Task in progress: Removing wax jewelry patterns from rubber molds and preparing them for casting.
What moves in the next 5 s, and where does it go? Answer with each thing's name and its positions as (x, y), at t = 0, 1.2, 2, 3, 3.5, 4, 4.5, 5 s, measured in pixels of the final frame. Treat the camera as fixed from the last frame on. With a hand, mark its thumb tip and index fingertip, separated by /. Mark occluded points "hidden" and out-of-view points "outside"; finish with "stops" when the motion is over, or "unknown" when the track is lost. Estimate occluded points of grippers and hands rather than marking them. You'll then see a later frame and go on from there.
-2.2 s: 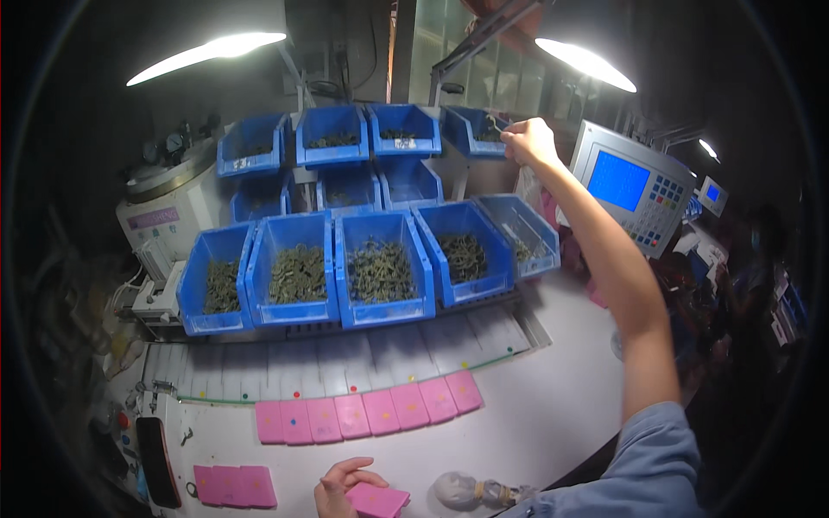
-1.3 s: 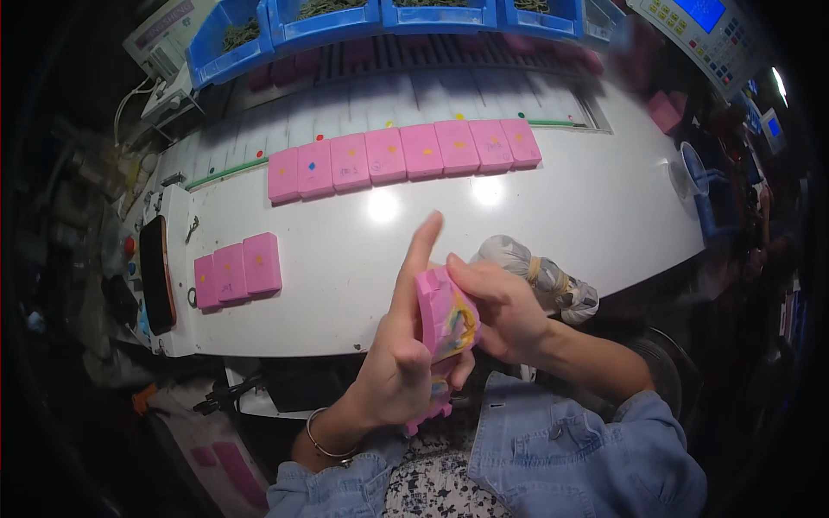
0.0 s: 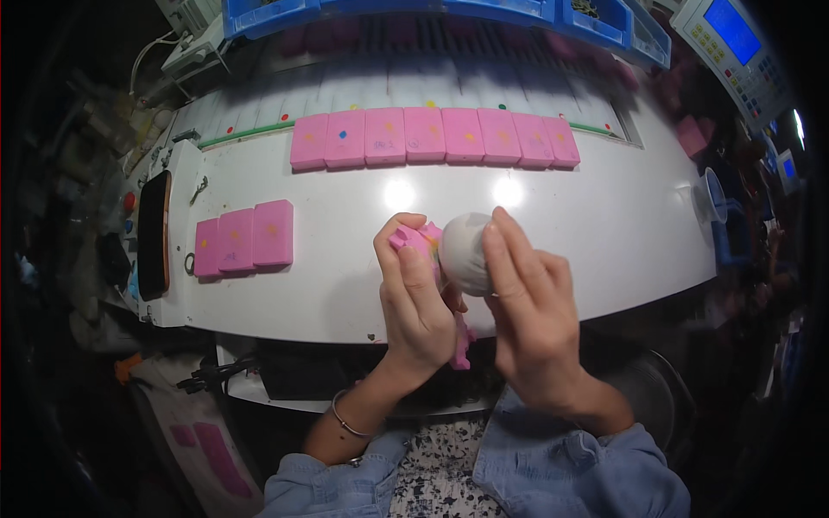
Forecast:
pink rubber mold: (427, 265) (434, 270) (454, 286) (435, 269) (476, 297) (493, 301) (467, 288) (238, 114)
tied cloth powder bag: (471, 255) (477, 268) (496, 273) (505, 281) (540, 289) stops
left hand: (405, 243)/(419, 220) (406, 247)/(423, 221) (409, 234)/(435, 215) (398, 237)/(405, 202) (399, 252)/(473, 250) (454, 318)/(492, 286) (465, 299)/(458, 261) (233, 112)/(247, 123)
right hand: (502, 301)/(508, 229) (501, 312)/(481, 265) (512, 321)/(504, 255) (508, 337)/(498, 271) (513, 331)/(507, 296) (507, 315)/(518, 272) (472, 311)/(480, 275) (320, 285)/(320, 209)

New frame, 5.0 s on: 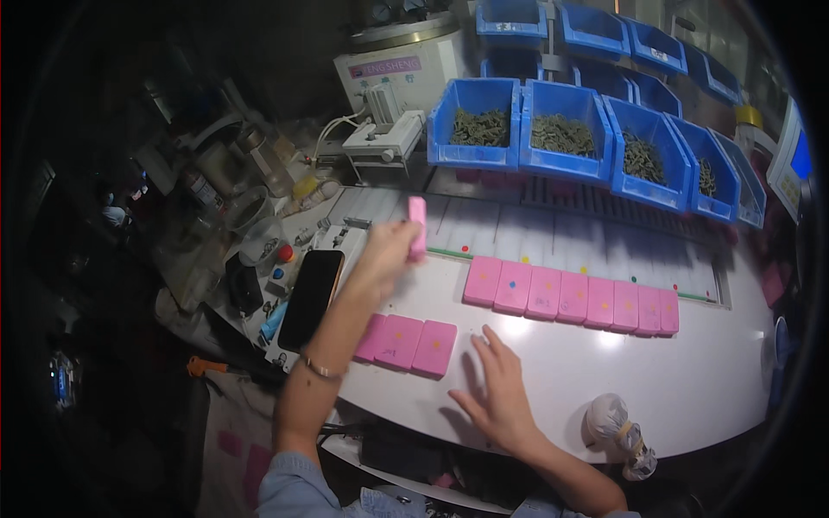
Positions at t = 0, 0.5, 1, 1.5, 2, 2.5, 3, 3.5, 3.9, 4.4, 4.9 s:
pink rubber mold: (417, 228) (388, 179) hidden hidden hidden hidden hidden hidden hidden hidden hidden
pink rubber mold: (434, 348) (430, 346) (494, 365) (536, 407) (531, 442) (541, 459) (556, 457) (542, 457) stops
green wax pattern: hidden hidden hidden (536, 389) (530, 416) (550, 439) (564, 458) (551, 447) (550, 450) (551, 448) (560, 447)
left hand: (414, 226)/(422, 238) (398, 183)/(378, 176) (484, 328)/(487, 322) (520, 385)/(548, 399) (508, 392)/(553, 420) (534, 413)/(556, 447) (559, 439)/(570, 401) (537, 419)/(559, 429) (533, 416)/(559, 433) (539, 417)/(560, 435) (545, 415)/(566, 435)
right hand: (456, 393)/(479, 338) (442, 384)/(458, 323) (477, 390)/(531, 312) (523, 437)/(565, 384) (518, 486)/(520, 477) (578, 422)/(566, 423) (578, 414)/(548, 432) (566, 449)/(564, 437) (550, 455)/(556, 447) (552, 453)/(556, 448) (558, 450)/(565, 447)

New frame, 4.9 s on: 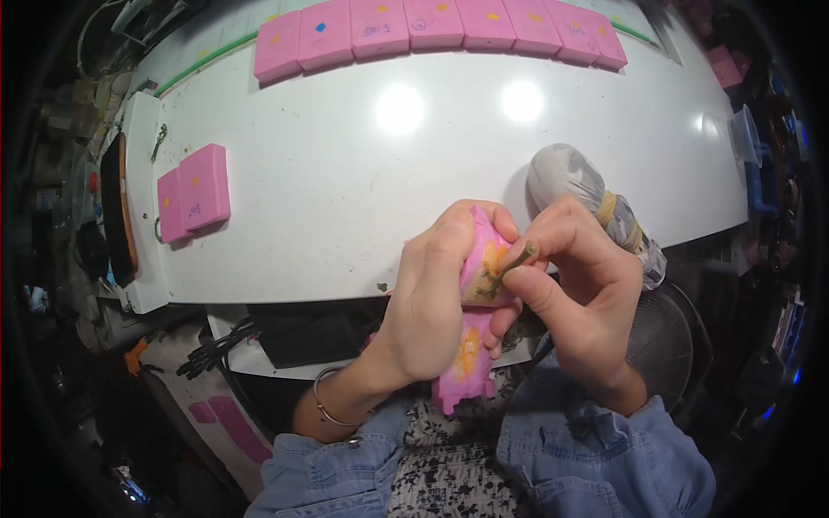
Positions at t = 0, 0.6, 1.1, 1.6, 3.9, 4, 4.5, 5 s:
pink rubber mold: (474, 308) (472, 310) (472, 314) (414, 360) (269, 363) (268, 363) (282, 352) (287, 350)
green wax pattern: (508, 268) (508, 269) (510, 272) (542, 277) (254, 318) (253, 319) (268, 309) (273, 308)
white desk drawer: (369, 339) (369, 339) (369, 339) (369, 339) (409, 326) (411, 328) (396, 319) (396, 319)
left hand: (456, 214)/(512, 241) (458, 216)/(512, 246) (463, 217)/(515, 245) (427, 247)/(460, 221) (215, 313)/(226, 291) (217, 315)/(228, 294) (231, 301)/(245, 286) (242, 301)/(257, 288)
right hand: (508, 275)/(518, 268) (499, 284)/(511, 274) (499, 289)/(511, 279) (527, 299)/(533, 284) (430, 365)/(393, 353) (439, 366)/(399, 354) (404, 368)/(355, 345) (396, 362)/(359, 347)

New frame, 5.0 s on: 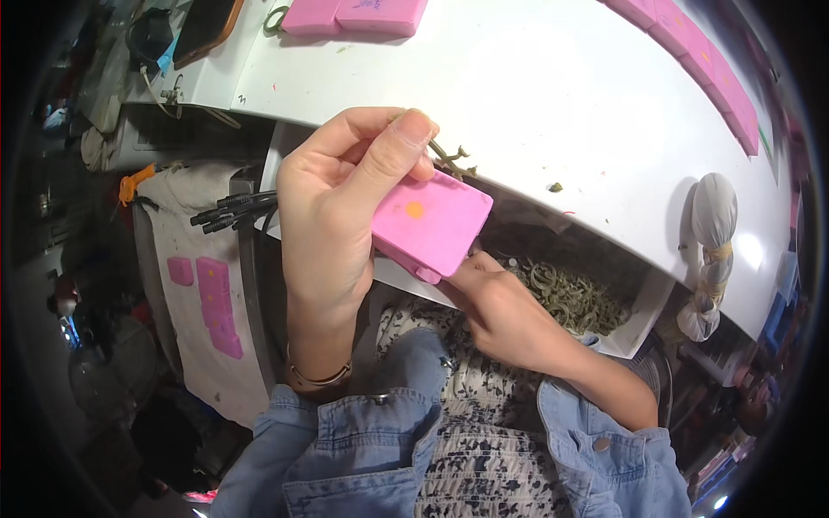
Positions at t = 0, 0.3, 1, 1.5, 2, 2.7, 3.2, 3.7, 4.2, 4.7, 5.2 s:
pink rubber mold: (430, 223) (433, 222) (439, 219) (450, 223) (531, 297) (648, 332) (667, 331) (690, 342) (691, 347) (681, 348) (676, 343)
green wax pattern: (446, 158) (449, 156) (458, 151) (466, 151) (559, 243) (677, 288) (690, 288) (708, 294) (709, 301) (701, 305) (697, 306)
small metal blade: hidden hidden hidden (453, 301) (616, 276) (686, 243) (751, 253) (711, 304) (704, 313) (691, 312) (687, 309)
right hand: (473, 299)/(438, 265) (487, 298)/(455, 265) (459, 303)/(446, 274) (468, 316)/(465, 296) (606, 289)/(605, 256) (696, 267)/(696, 243) (741, 269)/(747, 251) (701, 313)/(731, 307) (691, 325)/(730, 311) (683, 327)/(717, 309) (683, 327)/(713, 305)

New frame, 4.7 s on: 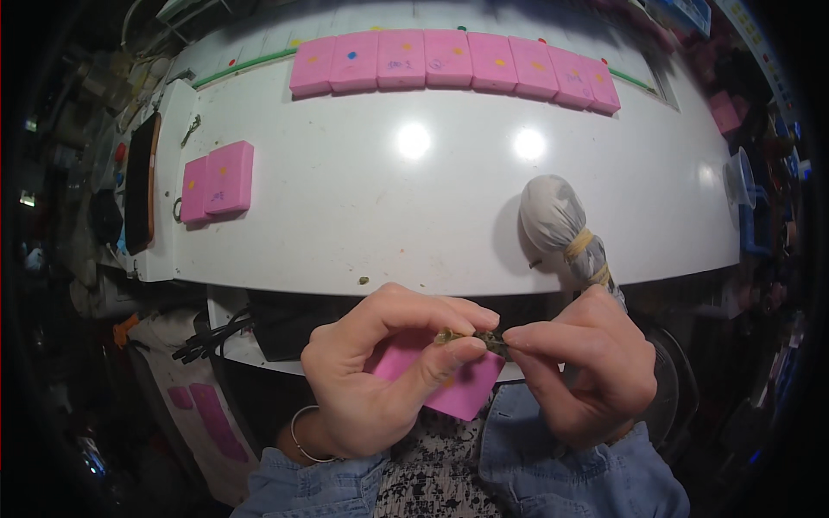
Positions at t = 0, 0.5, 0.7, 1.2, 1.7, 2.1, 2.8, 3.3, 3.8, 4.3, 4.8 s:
pink rubber mold: (451, 381) (454, 376) (457, 375) (452, 374) (442, 368) (435, 364) (420, 357) (420, 352) (424, 357) stops
green wax pattern: (471, 338) (479, 336) (482, 333) (474, 330) (460, 325) (454, 323) (442, 317) stops
small metal blade: (499, 338) (502, 335) (499, 335) (496, 329) (500, 316) (484, 325) (475, 328) (471, 316) (476, 320) (472, 323) (472, 325)
left hand: (481, 348)/(458, 322) (488, 341)/(456, 318) (489, 332)/(459, 318) (473, 320)/(459, 310) (465, 310)/(447, 305) (455, 304)/(440, 301) (456, 317)/(431, 303) (455, 321)/(436, 308) (455, 312)/(432, 303) (442, 312)/(438, 297) (437, 310)/(436, 296)
right hand: (511, 350)/(522, 328) (519, 347)/(527, 322) (523, 350)/(525, 320) (528, 373)/(515, 322) (528, 351)/(516, 313) (502, 342)/(501, 312) (501, 354)/(490, 312) (507, 361)/(490, 304) (493, 335)/(491, 306) (491, 345)/(490, 312) (493, 342)/(492, 314)

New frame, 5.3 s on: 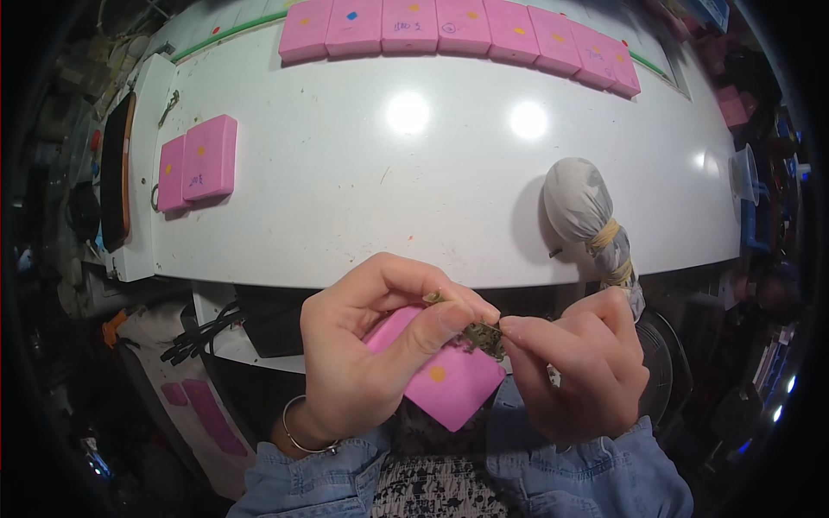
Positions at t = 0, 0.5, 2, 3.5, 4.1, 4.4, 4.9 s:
pink rubber mold: (443, 376) (442, 365) (454, 416) (436, 453) (436, 444) (446, 436) (437, 439)
green wax pattern: (468, 325) (460, 319) (505, 352) (491, 357) (482, 347) stops
small metal blade: (494, 326) (507, 310) (522, 357) (510, 352) (498, 348) (499, 340) (494, 344)
left hand: (465, 300)/(447, 297) (467, 309)/(441, 300) (473, 350)/(489, 311) (461, 354)/(508, 329) (451, 342)/(498, 320) (452, 342)/(492, 321) (446, 344)/(490, 316)
right hand: (512, 338)/(517, 317) (518, 329)/(525, 308) (561, 381)/(561, 368) (517, 361)/(529, 356) (508, 359)/(518, 355) (500, 372)/(514, 336) (508, 361)/(513, 347)

